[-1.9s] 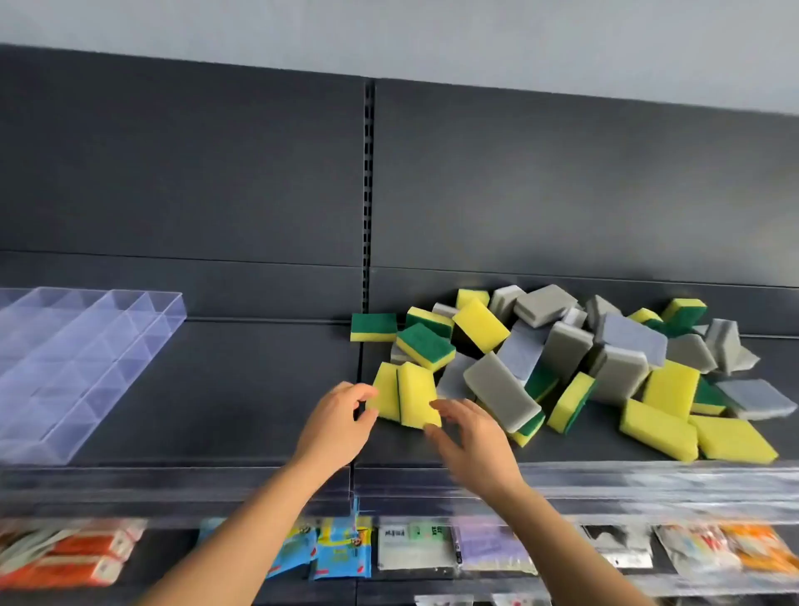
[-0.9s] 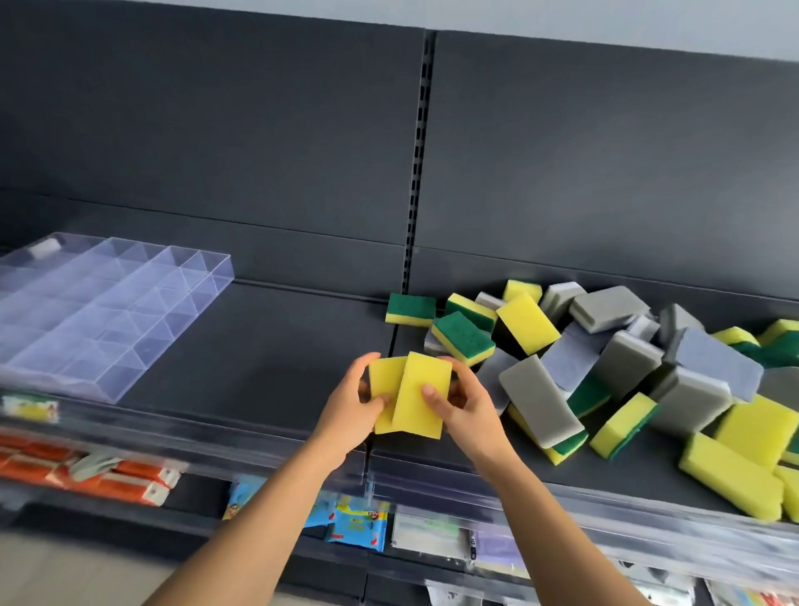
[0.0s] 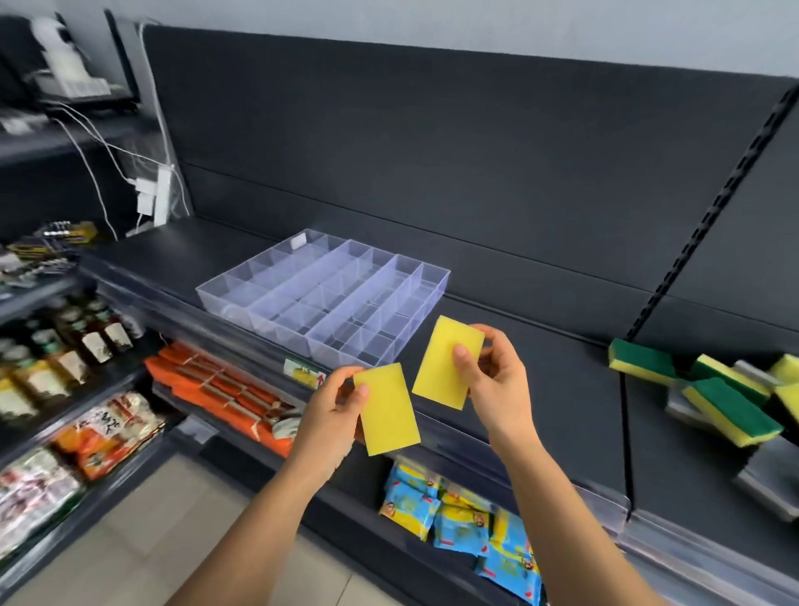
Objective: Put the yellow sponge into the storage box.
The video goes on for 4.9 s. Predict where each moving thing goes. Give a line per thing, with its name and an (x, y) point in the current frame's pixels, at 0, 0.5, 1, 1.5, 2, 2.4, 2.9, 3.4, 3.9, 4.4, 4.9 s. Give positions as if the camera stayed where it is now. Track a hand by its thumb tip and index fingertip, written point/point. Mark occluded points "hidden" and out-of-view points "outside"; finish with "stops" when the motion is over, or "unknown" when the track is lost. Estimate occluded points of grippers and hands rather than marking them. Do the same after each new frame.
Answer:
yellow sponge with green pad: (386, 409) (298, 330) (280, 257) (278, 224) (296, 216) (312, 232) (316, 241) (313, 235) stops
yellow sponge with green pad: (448, 362) (347, 295) (321, 238) (323, 225) (334, 244) stops
left hand: (366, 382)/(370, 372) (278, 305)/(283, 296) (262, 236)/(268, 230) (266, 207)/(268, 198) (283, 205)/(287, 193) (297, 218)/(306, 211) (306, 230)/(307, 221) (305, 234)/(314, 221) (358, 293)/(376, 281) (479, 361)/(499, 351) (611, 374)/(627, 364)
right hand: (456, 345)/(461, 333) (348, 277)/(353, 265) (320, 223)/(326, 212) (324, 220)/(325, 208) (332, 236)/(335, 229) (335, 239)/(339, 234) (331, 241)/(336, 233) (342, 252)/(356, 242) (414, 317)/(438, 306) (538, 418)/(571, 408) (663, 423)/(697, 414)

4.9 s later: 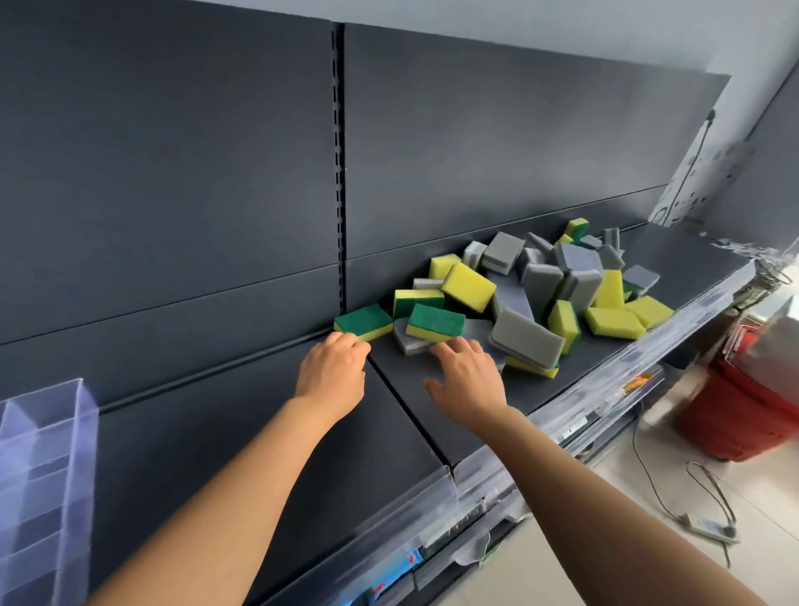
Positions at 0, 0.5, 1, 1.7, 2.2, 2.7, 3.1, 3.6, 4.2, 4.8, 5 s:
yellow sponge with green pad: (365, 324) (374, 321) (368, 350) (289, 443) outside outside outside outside outside outside outside
yellow sponge with green pad: (436, 324) (424, 318) (432, 306) (336, 378) outside outside outside outside outside outside outside
left hand: (365, 364)/(367, 344) (378, 340)/(368, 305) (354, 358)/(359, 312) (267, 451)/(252, 429) outside outside outside outside outside outside outside
right hand: (424, 377)/(434, 349) (433, 328)/(421, 301) (439, 317)/(426, 281) (333, 365)/(325, 338) outside outside outside outside outside outside outside

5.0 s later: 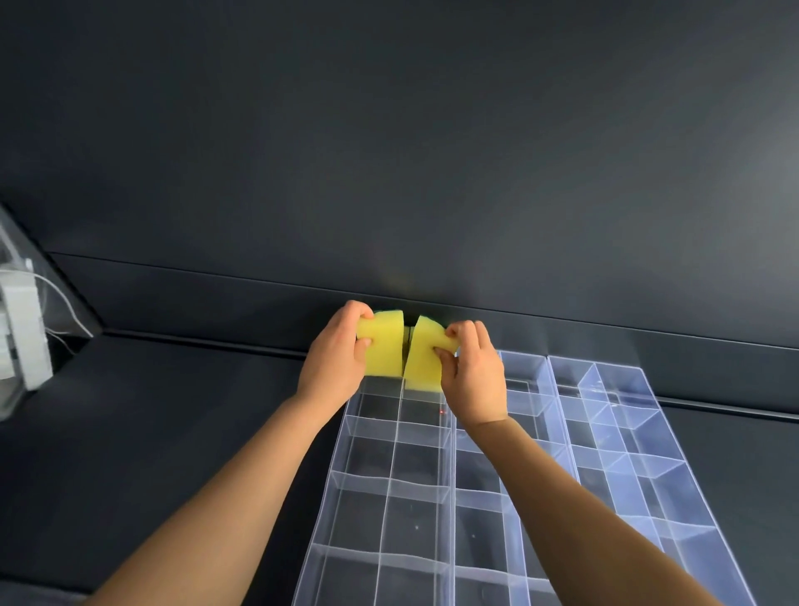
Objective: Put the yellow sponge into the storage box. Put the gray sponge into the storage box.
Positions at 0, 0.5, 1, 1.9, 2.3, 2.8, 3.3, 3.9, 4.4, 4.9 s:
yellow sponge with green pad: (381, 345) (384, 364) (383, 365) (387, 366) (372, 362) stops
yellow sponge with green pad: (429, 354) (429, 354) (426, 358) (428, 370) (414, 363) (397, 354) stops
left hand: (365, 336)/(367, 317) (369, 362)/(373, 344) (375, 363)/(373, 345) (376, 368)/(381, 339) (433, 391)/(452, 369) (687, 554)/(730, 534) outside outside outside outside
right hand: (443, 343)/(448, 334) (447, 351)/(449, 341) (451, 367)/(441, 350) (438, 378)/(435, 351) (528, 432)/(540, 398) outside outside outside outside outside

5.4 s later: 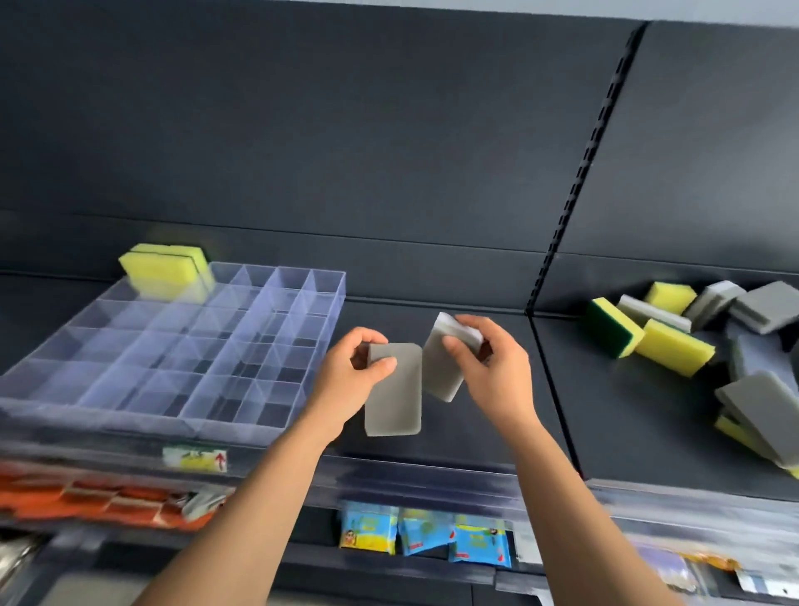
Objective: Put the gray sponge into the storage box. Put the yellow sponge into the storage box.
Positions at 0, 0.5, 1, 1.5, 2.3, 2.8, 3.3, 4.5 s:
gray sponge: (393, 389) (259, 342) (217, 283) (199, 253) (212, 255) (226, 270) (225, 268) hidden
gray sponge: (449, 356) (310, 309) (259, 256) (245, 256) (249, 269) (249, 270) (249, 267) hidden
left hand: (393, 359)/(389, 346) (247, 315)/(238, 301) (204, 267)/(197, 254) (178, 243)/(176, 232) (193, 241)/(193, 232) (200, 258)/(208, 252) (205, 273)/(205, 256) (510, 372)/(521, 353)
right hand: (449, 339)/(454, 320) (306, 296)/(308, 273) (258, 248)/(260, 227) (248, 248)/(249, 231) (252, 262)/(252, 252) (254, 267)/(249, 253) (253, 273)/(257, 247) (565, 420)/(586, 396)

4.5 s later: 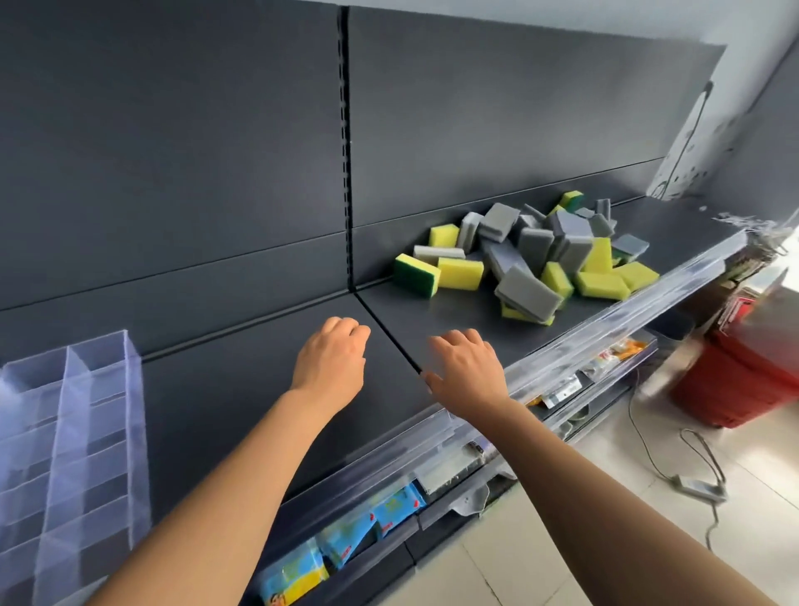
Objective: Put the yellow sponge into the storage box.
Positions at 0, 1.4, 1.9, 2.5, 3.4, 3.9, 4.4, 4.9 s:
yellow sponge with green pad: (416, 275) (409, 294) (389, 327) (219, 471) outside outside outside outside
yellow sponge with green pad: (459, 274) (447, 264) (436, 289) (258, 403) outside outside outside outside
left hand: (363, 349)/(364, 328) (409, 290)/(401, 268) (376, 319)/(371, 305) (169, 465)/(176, 453) outside outside outside outside
right hand: (420, 365)/(426, 338) (439, 272)/(437, 257) (421, 282)/(416, 266) (248, 373)/(235, 351) outside outside outside outside

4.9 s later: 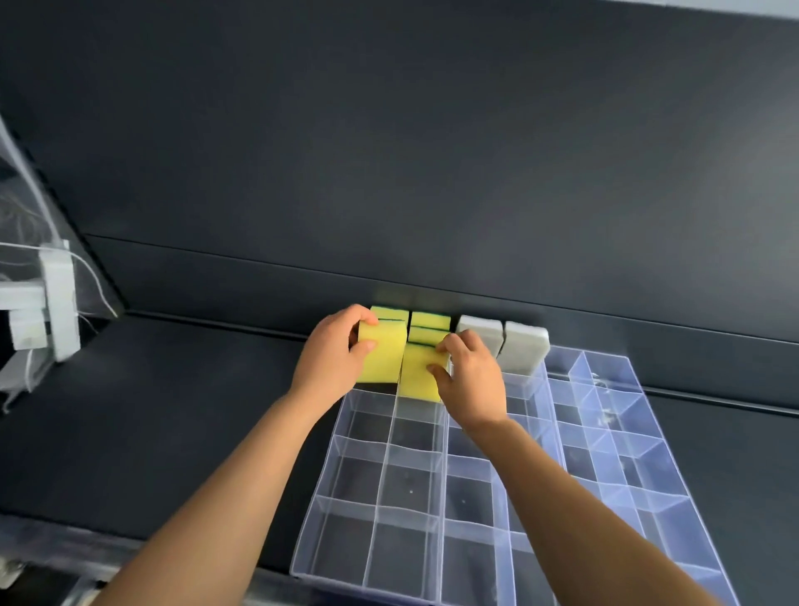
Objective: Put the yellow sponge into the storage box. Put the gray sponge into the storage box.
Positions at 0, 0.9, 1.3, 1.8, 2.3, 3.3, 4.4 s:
yellow sponge with green pad: (381, 352) (383, 367) (366, 358) stops
left hand: (371, 339)/(376, 322) (371, 371)/(372, 345) (439, 380)/(448, 354) (649, 495)/(682, 473) outside outside outside
right hand: (432, 367)/(441, 354) (427, 369)/(442, 342) (510, 415)/(524, 383) outside outside outside outside

